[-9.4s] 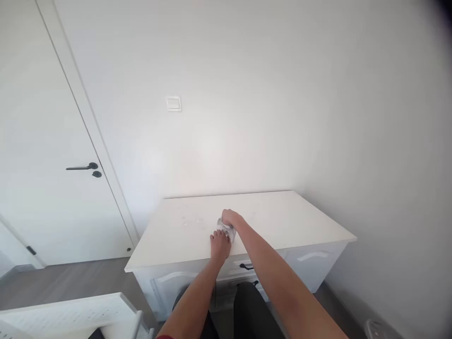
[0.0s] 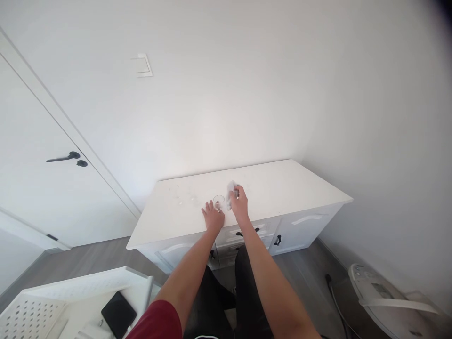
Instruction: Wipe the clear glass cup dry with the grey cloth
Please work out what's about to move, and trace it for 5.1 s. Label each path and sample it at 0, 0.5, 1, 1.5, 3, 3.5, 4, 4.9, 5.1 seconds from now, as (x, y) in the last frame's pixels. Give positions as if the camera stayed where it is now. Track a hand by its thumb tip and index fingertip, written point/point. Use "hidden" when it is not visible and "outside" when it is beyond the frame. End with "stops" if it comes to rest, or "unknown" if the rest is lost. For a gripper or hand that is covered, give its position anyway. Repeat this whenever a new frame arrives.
grey cloth: (232, 193) (211, 194) (230, 210) (244, 212) (217, 198) (216, 197) (216, 196) (217, 207) (213, 208)
right hand: (231, 194)/(230, 192) (220, 202)/(219, 204) (231, 202)/(233, 201) (246, 206)/(247, 205) (212, 208)/(207, 197) (210, 206)/(208, 195) (216, 209)/(209, 200) (217, 212)/(206, 205) (218, 210)/(208, 205)

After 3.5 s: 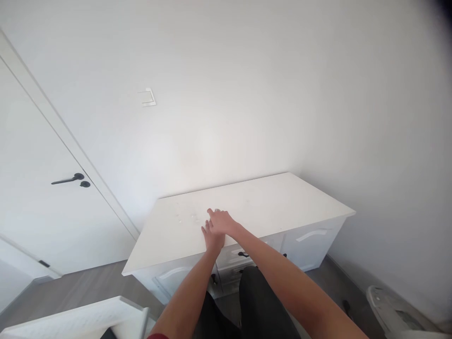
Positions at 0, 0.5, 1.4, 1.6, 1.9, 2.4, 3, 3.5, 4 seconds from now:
grey cloth: (216, 213) (216, 213) (217, 224) (213, 225) (213, 220) (214, 225) (213, 224) (218, 211) (205, 222)
right hand: (210, 224)/(208, 211) (216, 226)/(209, 217) (217, 229)/(206, 222) (218, 227)/(209, 222) (216, 228)/(207, 214) (221, 225)/(210, 227) (219, 228)/(205, 222) (218, 219)/(209, 210) (208, 227)/(207, 218)

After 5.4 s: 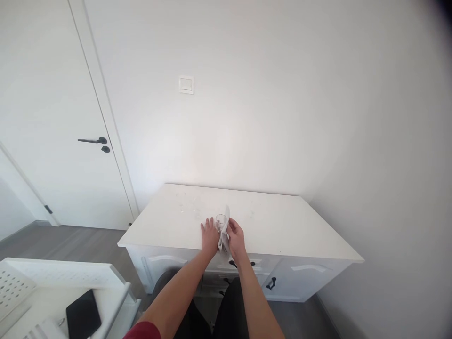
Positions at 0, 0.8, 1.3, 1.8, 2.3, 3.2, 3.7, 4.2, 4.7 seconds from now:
clear glass cup: (220, 224) (219, 225) (215, 223) (215, 237) (216, 257) (212, 267) (207, 260) (199, 261) (201, 272)
grey cloth: (224, 233) (225, 231) (219, 238) (227, 232) (218, 310) (213, 302) (210, 298) (214, 275) (212, 299)
right hand: (228, 224)/(228, 217) (227, 228)/(222, 225) (214, 230)/(217, 219) (228, 225)/(227, 226) (209, 276)/(207, 270) unknown

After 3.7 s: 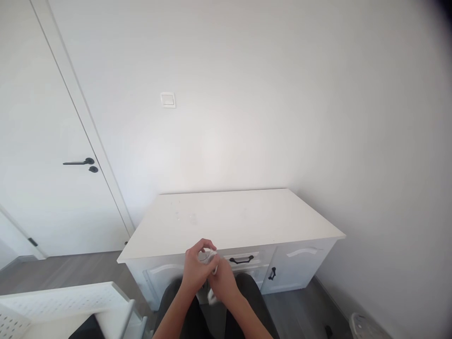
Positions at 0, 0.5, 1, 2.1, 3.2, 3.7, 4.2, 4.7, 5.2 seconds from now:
clear glass cup: (206, 257) (197, 257) (200, 266) (198, 265) (196, 261) (198, 261) (194, 288) (198, 266) (199, 265)
grey cloth: (212, 291) (213, 270) (214, 291) (217, 299) (215, 291) (216, 285) (210, 306) (204, 299) (208, 291)
left hand: (215, 255)/(214, 251) (204, 251)/(200, 247) (211, 258)/(205, 254) (192, 252)/(190, 253) (193, 250)/(191, 250) (203, 252)/(198, 250) (202, 286)/(203, 276) (211, 262)/(207, 259) (210, 255)/(206, 254)
right hand: (204, 270)/(206, 273) (231, 248)/(218, 250) (221, 252)/(213, 256) (213, 273)/(216, 273) (219, 254)/(213, 263) (218, 267)/(216, 271) (208, 274)/(198, 287) (200, 290)/(201, 280) (206, 275)/(206, 266)

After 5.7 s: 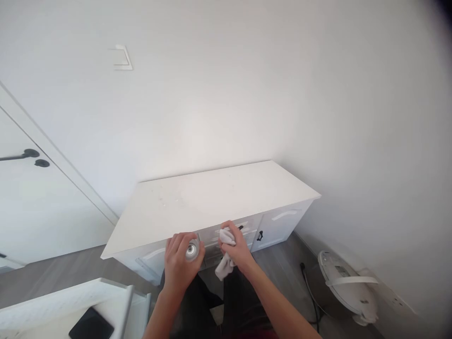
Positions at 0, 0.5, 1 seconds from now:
clear glass cup: (191, 250) (220, 247) (245, 200)
left hand: (201, 243)/(194, 241) (215, 245)/(211, 230) (176, 219)/(173, 220)
right hand: (220, 247)/(216, 234) (220, 245)/(217, 244) (241, 205)/(240, 208)

